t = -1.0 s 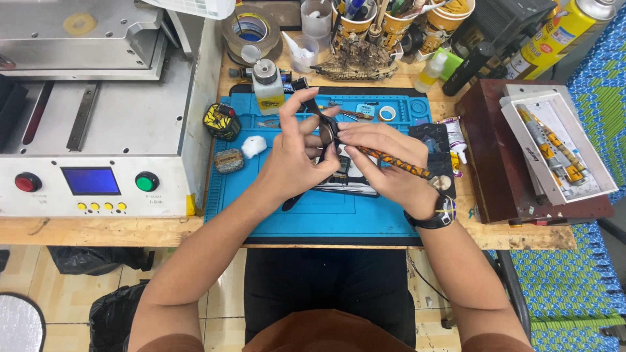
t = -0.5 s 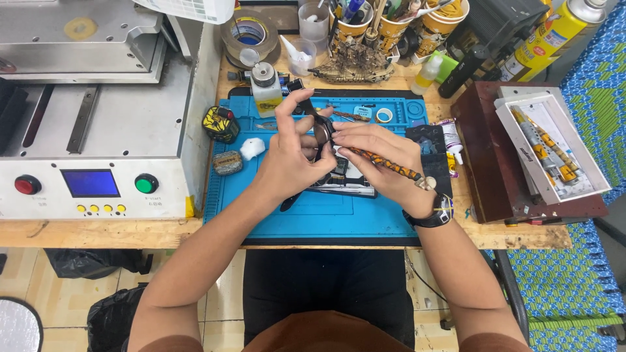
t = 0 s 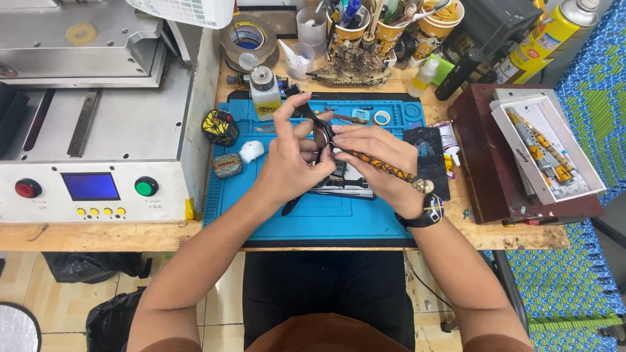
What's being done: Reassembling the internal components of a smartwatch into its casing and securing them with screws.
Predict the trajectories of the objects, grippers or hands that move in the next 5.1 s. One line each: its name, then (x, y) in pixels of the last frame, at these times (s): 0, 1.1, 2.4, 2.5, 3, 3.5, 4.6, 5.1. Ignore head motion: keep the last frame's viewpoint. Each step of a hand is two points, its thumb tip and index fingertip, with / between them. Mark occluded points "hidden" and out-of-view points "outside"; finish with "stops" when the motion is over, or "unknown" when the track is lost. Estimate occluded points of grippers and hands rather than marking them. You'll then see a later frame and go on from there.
black smartwatch with strap: (324, 134) (323, 138) (324, 134) (325, 134) (325, 132) (329, 133) (341, 131) (346, 121)
orange and black patterned pry tool: (381, 166) (377, 167) (389, 144) (390, 144) (419, 155) (366, 105) (374, 100) (384, 96)
left hand: (325, 153)/(305, 97) (326, 152)/(312, 104) (322, 148)/(316, 117) (323, 148)/(315, 116) (322, 147)/(315, 112) (330, 149)/(326, 114) (336, 148)/(350, 107) (332, 140)/(343, 95)
right hand: (329, 149)/(333, 142) (334, 149)/(336, 140) (342, 139)/(340, 136) (342, 137)/(340, 136) (377, 138)/(362, 146) (339, 135)/(360, 142) (349, 125)/(365, 139) (362, 112)/(371, 132)

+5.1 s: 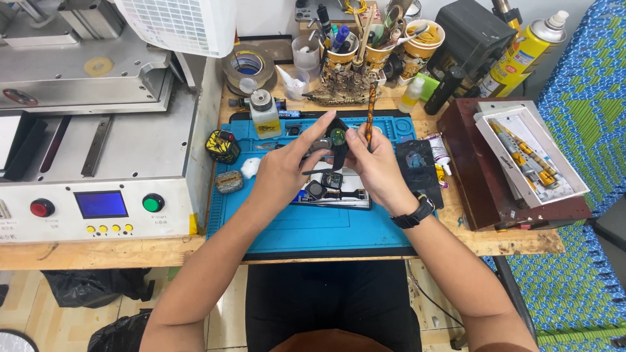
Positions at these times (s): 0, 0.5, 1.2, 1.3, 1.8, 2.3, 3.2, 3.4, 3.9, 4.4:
black smartwatch with strap: (337, 137) (345, 139) (353, 135) (353, 136) (353, 135) (354, 134) (360, 128) (359, 129) (327, 156) (317, 152)
orange and black patterned pry tool: (371, 112) (379, 111) (382, 105) (381, 106) (381, 106) (382, 105) (396, 102) (395, 104) (352, 130) (349, 126)
round smartwatch display: (320, 147) (321, 146) (327, 150) (327, 147) (329, 149) (331, 146) (335, 167) (339, 177) (314, 191) (314, 191)
left hand: (324, 154)/(331, 113) (319, 150)/(327, 118) (319, 149)/(327, 149) (320, 149)/(325, 138) (335, 162)/(324, 131) (332, 159)/(316, 124) (332, 179)/(340, 129) (339, 190)/(342, 132) (319, 148)/(328, 139) (306, 120)/(317, 124)
right hand: (351, 128)/(361, 146) (355, 122)/(365, 144) (361, 123)/(361, 137) (362, 124)/(363, 138) (359, 132)/(361, 140) (360, 130)/(358, 134) (370, 114)/(368, 131) (370, 116)/(366, 133) (335, 152)/(356, 158) (325, 166)/(359, 155)

